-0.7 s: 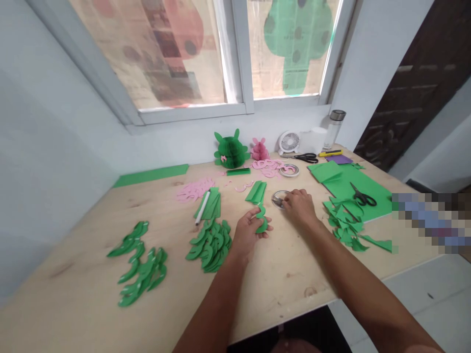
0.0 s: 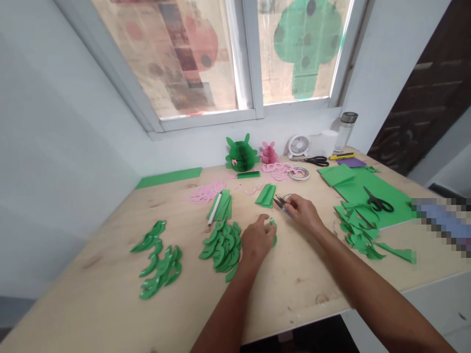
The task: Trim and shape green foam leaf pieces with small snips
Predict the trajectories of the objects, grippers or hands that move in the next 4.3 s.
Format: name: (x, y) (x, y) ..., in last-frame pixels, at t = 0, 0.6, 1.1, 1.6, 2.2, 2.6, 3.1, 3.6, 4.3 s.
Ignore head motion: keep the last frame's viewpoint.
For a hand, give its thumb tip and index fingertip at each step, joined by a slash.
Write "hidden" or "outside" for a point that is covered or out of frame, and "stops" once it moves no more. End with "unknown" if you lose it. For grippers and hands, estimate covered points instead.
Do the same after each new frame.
small grey thread snips: (284, 205) (273, 212) (274, 216) (272, 216) (286, 204) (288, 207) (283, 203) stops
left hand: (271, 227)/(270, 219) (268, 214)/(267, 211) (265, 214)/(264, 212) (264, 214)/(265, 212) (264, 214)/(264, 215) (266, 216)/(265, 215) (269, 217)/(269, 216) stops
right hand: (287, 205)/(287, 207) (275, 214)/(274, 214) (273, 216)/(273, 220) (273, 218)/(272, 220) (289, 205)/(289, 207) (294, 203)/(292, 202) (276, 214)/(271, 214) (273, 217)/(269, 218) (272, 217)/(269, 217)

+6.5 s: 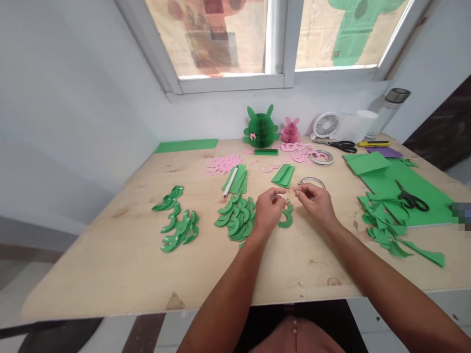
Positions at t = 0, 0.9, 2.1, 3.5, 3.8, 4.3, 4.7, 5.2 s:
curved green foam leaf piece: (286, 215) (286, 215) (286, 215) (286, 215) (286, 215) (286, 215) (291, 217) (288, 205)
left hand: (283, 202)/(287, 193) (290, 199)/(286, 199) (289, 193)/(289, 200) (290, 197)/(290, 201) (287, 212)/(288, 211) (283, 216)/(284, 213) (284, 214)/(287, 216) (286, 202)/(283, 197)

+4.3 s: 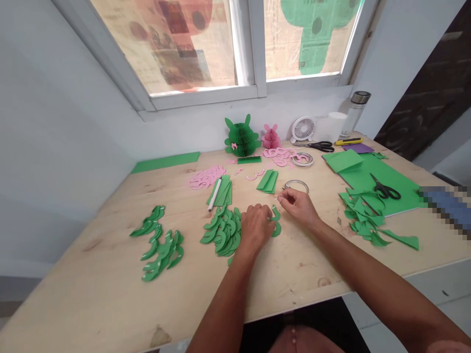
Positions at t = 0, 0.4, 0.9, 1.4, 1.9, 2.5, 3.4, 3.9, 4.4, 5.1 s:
curved green foam leaf piece: (276, 223) (278, 222) (272, 211) (272, 207) stops
left hand: (270, 222)/(271, 219) (270, 220)/(274, 222) (270, 209)/(267, 204) (270, 205)/(265, 200) (273, 203)/(270, 206) stops
right hand: (280, 200)/(279, 202) (280, 200)/(279, 202) (276, 203)/(277, 206) (274, 207)/(275, 211) (275, 202)/(275, 205) (276, 200)/(276, 203) (276, 202)/(277, 205) stops

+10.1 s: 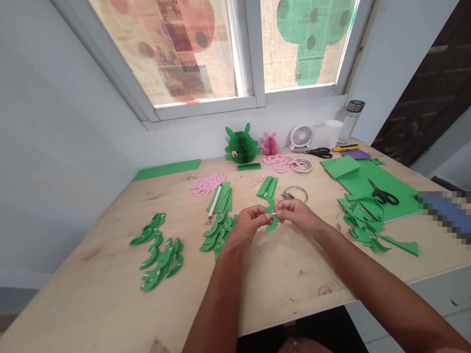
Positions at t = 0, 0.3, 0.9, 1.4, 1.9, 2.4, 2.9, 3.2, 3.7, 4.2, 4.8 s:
left hand: (274, 216)/(269, 218) (273, 215)/(268, 218) (270, 208)/(266, 205) (270, 208)/(269, 210) (270, 208)/(268, 211) (270, 208)/(269, 211) (271, 207)/(269, 212) (274, 210)/(270, 211) stops

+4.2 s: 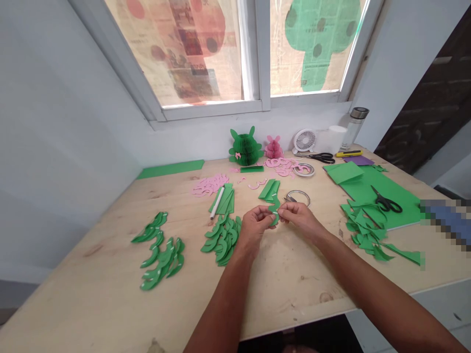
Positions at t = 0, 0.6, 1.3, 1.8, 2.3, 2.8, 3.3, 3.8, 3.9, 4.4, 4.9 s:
left hand: (278, 216)/(274, 213) (278, 215)/(273, 214) (278, 215)/(274, 217) (279, 216)/(273, 218) (279, 216)/(274, 218) (279, 216)/(274, 218) (279, 216)/(274, 218) (278, 215)/(273, 219) (277, 215)/(272, 218) (272, 210)/(267, 214) (271, 209)/(266, 213)
right hand: (277, 210)/(278, 218) (277, 212)/(280, 219) (278, 213)/(281, 219) (278, 211)/(280, 219) (278, 211)/(280, 218) (277, 212)/(279, 218) (277, 211)/(280, 219) (278, 210)/(279, 217) (278, 210)/(279, 216) (302, 193)/(299, 195) (294, 210)/(295, 205)

